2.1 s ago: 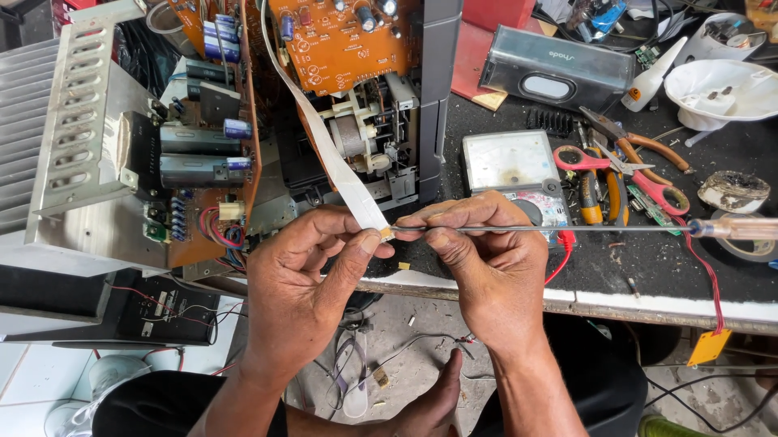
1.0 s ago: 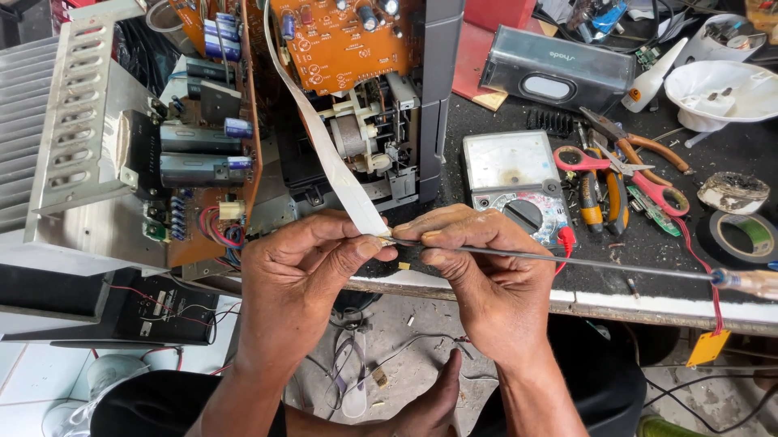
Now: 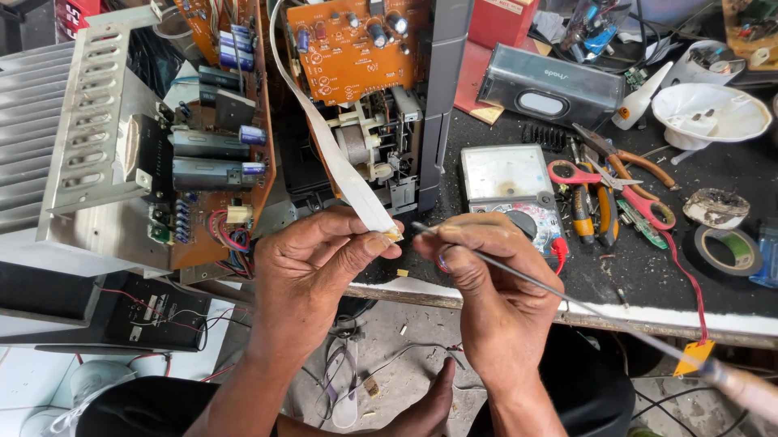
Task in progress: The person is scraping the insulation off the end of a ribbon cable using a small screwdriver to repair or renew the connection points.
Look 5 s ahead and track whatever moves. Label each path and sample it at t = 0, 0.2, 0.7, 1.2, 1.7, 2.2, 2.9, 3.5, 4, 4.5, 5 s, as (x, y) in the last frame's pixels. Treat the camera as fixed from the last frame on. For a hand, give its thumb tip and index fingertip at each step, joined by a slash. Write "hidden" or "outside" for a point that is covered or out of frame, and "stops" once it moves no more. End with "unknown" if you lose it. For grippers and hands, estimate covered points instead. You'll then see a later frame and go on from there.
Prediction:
white flat ribbon cable: (333, 155) (338, 157) (351, 157) (355, 160) (356, 161) (355, 160) (355, 160) (357, 161) (359, 161) (366, 161) (358, 161)
long screwdriver with clear handle: (614, 323) (523, 338) (461, 329) (467, 333) (460, 330) (473, 330) (476, 331) (516, 327) (536, 320) (556, 299) (566, 276)
left hand: (384, 242)/(384, 234) (386, 240)/(386, 229) (387, 229)/(391, 216) (397, 216)/(403, 216) (399, 220)/(402, 218) (399, 222)/(404, 219) (396, 225)/(400, 220) (394, 223)/(399, 218) (394, 225)/(404, 216) (400, 210)/(408, 214) (391, 211)/(397, 217)
right hand: (446, 249)/(441, 239) (450, 241)/(431, 217) (406, 230)/(413, 217) (413, 229)/(418, 228) (425, 238)/(425, 239) (427, 236)/(433, 234) (423, 234)/(431, 232) (417, 235)/(414, 232) (422, 232)/(414, 230) (429, 226)/(419, 236) (436, 239)/(430, 242)

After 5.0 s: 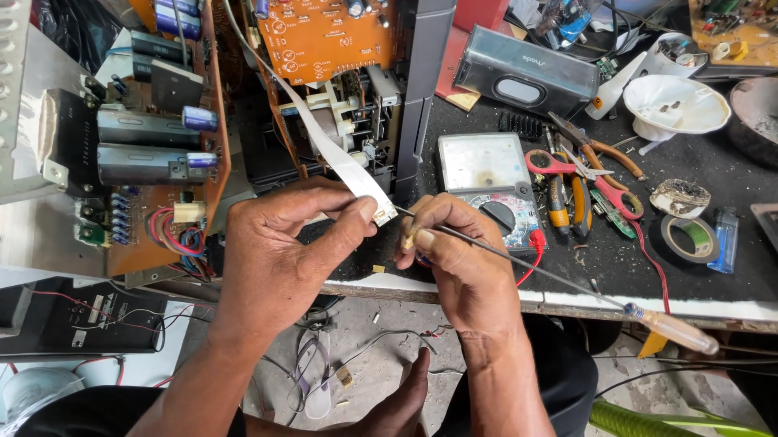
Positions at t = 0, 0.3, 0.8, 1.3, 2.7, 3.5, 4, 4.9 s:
white flat ribbon cable: (332, 152) (327, 152) (326, 154) (328, 156) (310, 163) (309, 162) (316, 161) (311, 171)
long screwdriver with clear handle: (559, 278) (564, 314) (472, 324) (455, 324) (469, 341) (465, 353) (462, 358) (455, 364)
left hand: (371, 209)/(377, 214) (373, 214)/(377, 227) (368, 215)/(373, 215) (369, 216)/(373, 219) (350, 242)/(362, 236) (349, 240)/(359, 250) (355, 238)/(366, 244) (353, 252)/(366, 265)
right hand: (421, 239)/(413, 241) (409, 222)/(404, 227) (395, 217)/(395, 214) (396, 226)/(398, 217) (440, 280)/(439, 236) (397, 287)/(405, 281) (388, 283)/(397, 285) (382, 294)/(393, 292)

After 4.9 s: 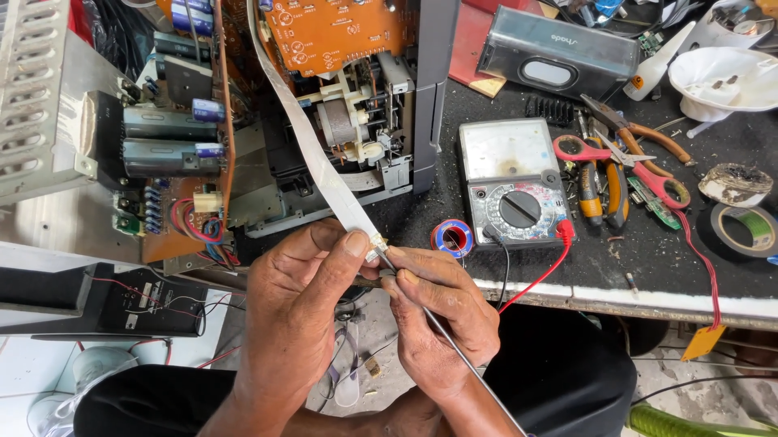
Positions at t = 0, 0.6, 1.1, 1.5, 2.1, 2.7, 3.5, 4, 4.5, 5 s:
white flat ribbon cable: (317, 160) (321, 155) (323, 154) (321, 156) (323, 153) (328, 145) (323, 145) (322, 148) (327, 150) (327, 152)
long screwdriver with clear handle: (462, 356) (476, 351) (500, 350) (493, 354) (507, 347) (488, 342) (471, 340) (506, 340) (467, 344) (449, 354)
left hand: (359, 240)/(374, 254) (370, 233)/(384, 245) (375, 231)/(386, 249) (370, 232)/(384, 246) (377, 227)/(387, 237) (385, 201)/(391, 223) (391, 212)/(399, 227) (391, 212)/(399, 231) stops
right hand: (390, 284)/(399, 281) (404, 276)/(415, 277) (414, 275)/(425, 270) (406, 274)/(418, 274) (421, 261)/(426, 261) (419, 257)/(429, 256) (420, 263)/(429, 265) (430, 259)/(438, 256) (408, 265)/(420, 266) (406, 265)/(412, 271)

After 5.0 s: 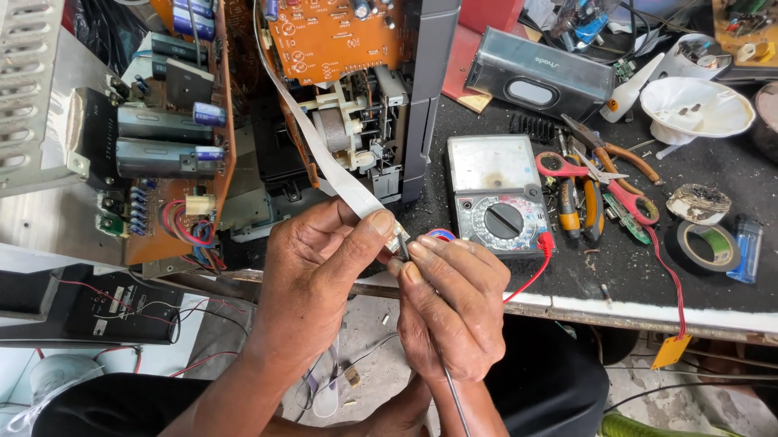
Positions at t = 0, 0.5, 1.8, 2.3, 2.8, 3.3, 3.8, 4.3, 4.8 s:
long screwdriver with clear handle: (440, 358) (449, 363) (484, 355) (505, 318) (483, 346) (502, 338) (499, 306) (497, 312) (434, 363)
left hand: (385, 221)/(389, 239) (385, 223)/(387, 243) (380, 225)/(377, 252) (382, 223)/(392, 232) (373, 221)/(385, 230) (374, 232)/(381, 242) (376, 231)/(383, 247) (374, 231)/(379, 252) (375, 228)/(375, 253)
right hand: (399, 270)/(405, 276) (404, 278)/(404, 278) (397, 280)/(408, 281) (416, 262)/(423, 248) (400, 269)/(409, 269) (397, 275)/(407, 269) (413, 275)/(415, 258) (410, 275)/(409, 259) (379, 306)/(358, 302)

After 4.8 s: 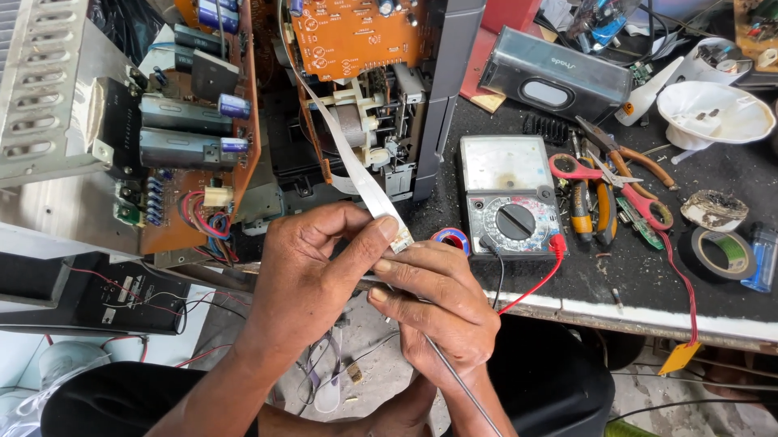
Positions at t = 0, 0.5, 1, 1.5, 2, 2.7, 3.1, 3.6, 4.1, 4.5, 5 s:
white flat ribbon cable: (353, 163) (342, 163) (334, 168) (341, 174) (342, 174) (348, 176) (352, 176) (349, 171) (344, 171) stops
long screwdriver with clear handle: (447, 364) (479, 353) (420, 329) (418, 333) (394, 336) (403, 333) (452, 328) (442, 330) (500, 326) (503, 281) (505, 338)
left hand: (390, 227)/(389, 252) (369, 221)/(378, 249) (356, 219)/(347, 249) (359, 224)/(360, 249) (357, 224)/(360, 259) (369, 230)/(373, 253) (372, 233)/(373, 256) (378, 218)/(384, 235) (372, 228)/(377, 242) (365, 228)/(378, 234) (368, 229)/(360, 249)
right hand: (393, 305)/(371, 300) (444, 290)/(435, 262) (377, 247)/(379, 231) (368, 248)/(371, 233) (364, 247)/(367, 231) (361, 240)/(378, 234) (395, 234)/(395, 235) (399, 236)/(401, 236) (399, 235)/(396, 238) (409, 230)/(399, 227) (382, 241)/(393, 248)

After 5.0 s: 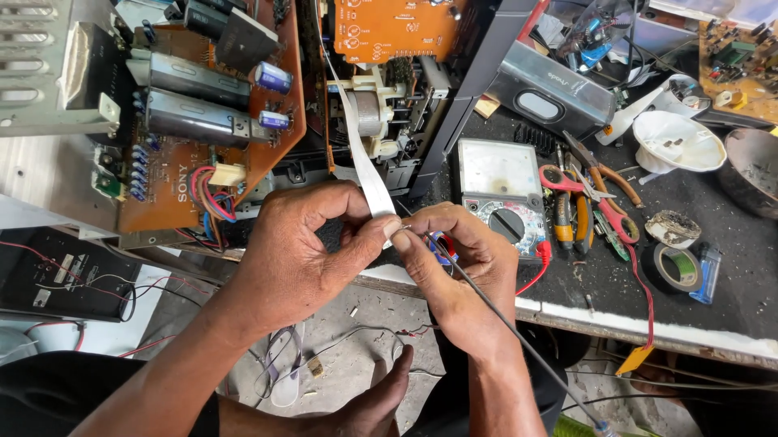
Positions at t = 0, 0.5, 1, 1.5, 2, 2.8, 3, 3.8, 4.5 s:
white flat ribbon cable: (362, 164) (360, 166) (366, 167) (364, 165) (365, 165) (368, 158) (370, 158) (356, 161) (346, 156)
long screwdriver with clear handle: (520, 337) (541, 319) (498, 336) (537, 303) (516, 327) (498, 337) (507, 337) (530, 304) (532, 305)
left hand: (387, 221)/(378, 242) (384, 222)/(386, 232) (381, 224)/(369, 239) (384, 229)/(380, 243) (387, 232)/(390, 241) (387, 210)/(376, 231) (392, 206)/(378, 223) (377, 222)/(380, 245) (361, 214)/(355, 240)
right hand: (398, 234)/(409, 242) (424, 224)/(414, 212) (401, 233)/(400, 242) (407, 229)/(400, 232) (413, 233)/(409, 235) (399, 229)/(399, 227) (401, 228)/(404, 231) (400, 236)/(398, 244) (387, 233)/(377, 235)

